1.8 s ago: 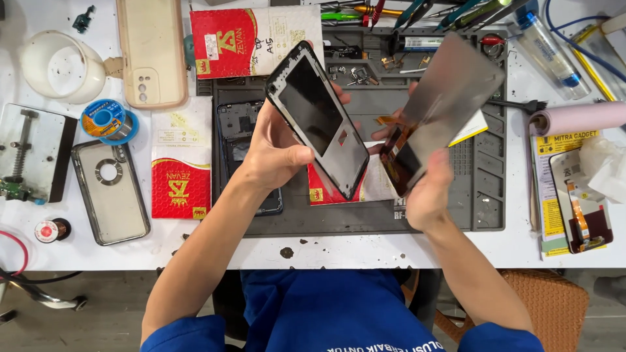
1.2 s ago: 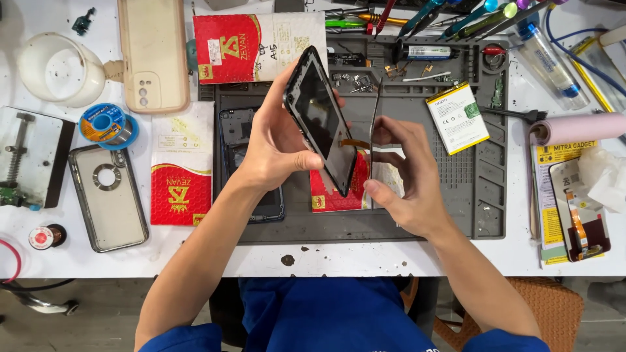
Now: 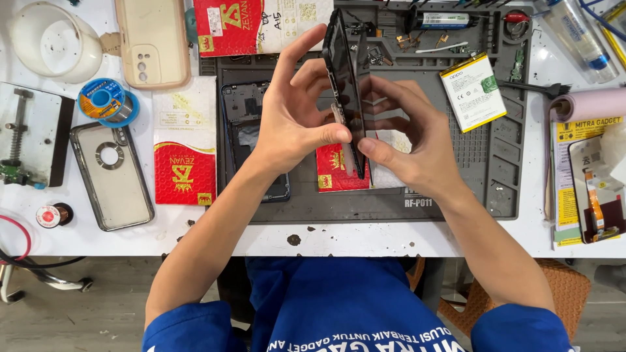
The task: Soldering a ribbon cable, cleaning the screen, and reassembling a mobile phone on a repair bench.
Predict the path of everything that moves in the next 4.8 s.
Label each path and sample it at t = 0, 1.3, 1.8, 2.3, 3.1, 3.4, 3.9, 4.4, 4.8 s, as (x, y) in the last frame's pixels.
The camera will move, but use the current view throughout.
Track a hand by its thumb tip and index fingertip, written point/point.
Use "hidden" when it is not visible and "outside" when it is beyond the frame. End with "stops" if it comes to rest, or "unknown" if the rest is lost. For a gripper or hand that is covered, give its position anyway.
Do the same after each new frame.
black phone chassis with circuit board: (343, 94) (356, 102) (357, 113) (361, 115) (356, 91) (369, 104) (373, 116) (376, 143) (379, 151)
phone screen with orange ribbon cable: (362, 96) (362, 104) (371, 115) (371, 115) hidden hidden hidden hidden hidden
left hand: (345, 135)/(320, 30) (363, 131)/(338, 38) (367, 144)/(347, 38) (361, 148)/(352, 39) (378, 122)/(329, 23) (328, 76)/(334, 43) (331, 110)/(326, 91) (342, 177)/(355, 115) (350, 204)/(351, 127)
right hand: (359, 142)/(368, 82) (356, 144)/(371, 71) (363, 156)/(363, 76) (366, 151)/(364, 80) (355, 141)/(361, 90) (385, 125)/(374, 87) (395, 120)/(389, 89) (389, 131)/(371, 120) (389, 138)/(378, 112)

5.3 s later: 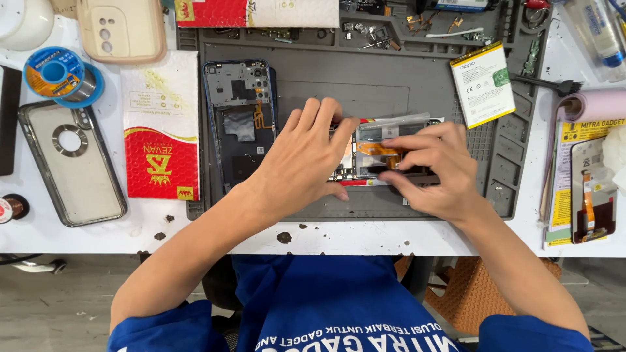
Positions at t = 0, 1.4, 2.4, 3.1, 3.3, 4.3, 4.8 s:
left hand: (346, 201)/(349, 122) (341, 194)/(356, 129) (343, 164)/(356, 160) (339, 162)/(355, 161) stops
right hand: (380, 169)/(405, 169) (373, 162)/(364, 162) (376, 163)/(364, 162) (376, 163)/(365, 163) (376, 163)/(365, 162) stops

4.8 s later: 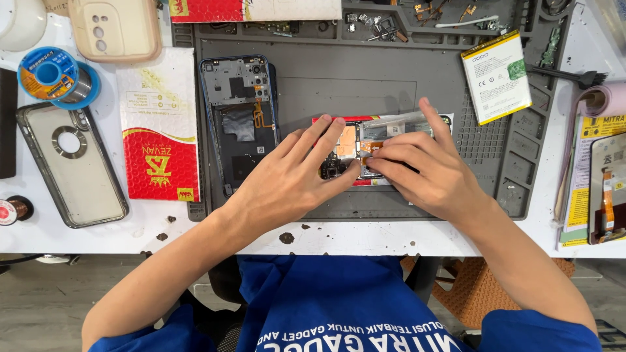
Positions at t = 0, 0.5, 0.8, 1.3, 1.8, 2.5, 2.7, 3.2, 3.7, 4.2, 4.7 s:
white and yellow Oppo battery: (496, 77) (496, 77) (496, 77) (496, 77) (496, 77) (496, 77) (496, 77) (496, 77) (495, 81) (410, 157) (402, 148)
left hand: (339, 163)/(357, 161) (339, 169)/(355, 163) (342, 169)/(357, 166) (339, 181)/(343, 147) (343, 180)/(343, 153) (335, 185)/(342, 150) (335, 184)/(342, 150) (314, 156)/(358, 165) (337, 184)/(349, 144) (342, 188)/(346, 136) (339, 187)/(345, 140)
right hand: (378, 162)/(373, 162) (377, 162)/(370, 164) (373, 166)/(370, 166) (368, 174)/(363, 164) (360, 186)/(365, 168) (374, 183)/(376, 148) (370, 180)/(360, 161) (424, 139)/(433, 115) (478, 93)/(540, 38) (405, 175)/(405, 152) (395, 174)/(393, 153)

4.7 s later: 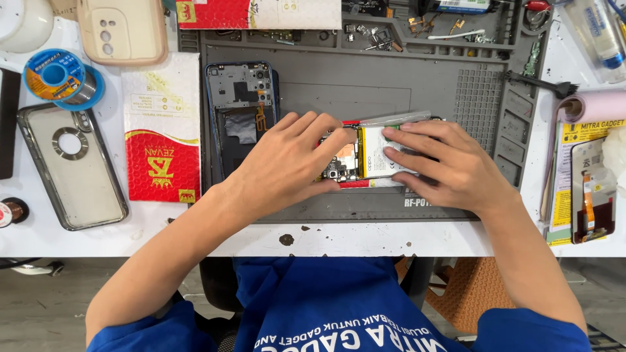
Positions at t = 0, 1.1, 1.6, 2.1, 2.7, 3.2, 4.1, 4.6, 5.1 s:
red and white Zevan padded sleeve: (370, 183) (370, 183) (370, 183) (370, 183) (370, 183) (370, 183) (370, 183) (370, 183) (380, 192)
left hand: (337, 188)/(344, 141) (319, 162)/(355, 165) (338, 174)/(343, 162) (335, 187)/(343, 141) (335, 189)/(343, 144) (339, 186)/(352, 147) (344, 187)/(343, 142) (341, 181)/(354, 146) (338, 184)/(357, 147)
right hand: (392, 175)/(389, 154) (415, 145)/(386, 154) (378, 153)/(358, 143) (361, 149)/(353, 138) (382, 159)/(359, 140) (384, 167)/(374, 163) (368, 197)/(360, 169) (388, 173)/(392, 120) (378, 176)/(384, 121)

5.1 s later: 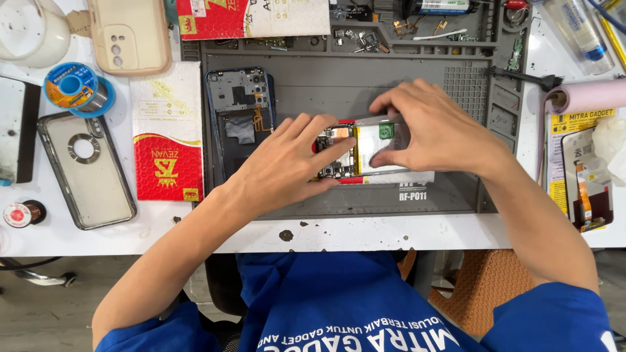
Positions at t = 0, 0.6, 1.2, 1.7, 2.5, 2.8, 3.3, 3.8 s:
black phone chassis with circuit board: (374, 150) (390, 113) (392, 131) (406, 137) (404, 142) stops
white and yellow Oppo battery: (389, 147) (402, 138) (386, 151) (396, 157) (394, 165) stops
red and white Zevan padded sleeve: (370, 180) (365, 125) (366, 115) (382, 116) (383, 116) (383, 116) (382, 117) (380, 120)
left hand: (333, 178)/(348, 141) (365, 171)/(337, 117) (388, 140)/(382, 135) (393, 153)/(386, 142) (376, 129)/(365, 160) (375, 132)/(366, 159) (374, 132)/(362, 161) (372, 136)/(372, 157)
right hand: (371, 169)/(376, 117) (394, 134)/(395, 108) (405, 105)/(403, 84) (406, 106)/(419, 77) (412, 112)/(427, 90) (413, 112)/(427, 93) (412, 113)/(428, 95) (408, 116)/(423, 98)

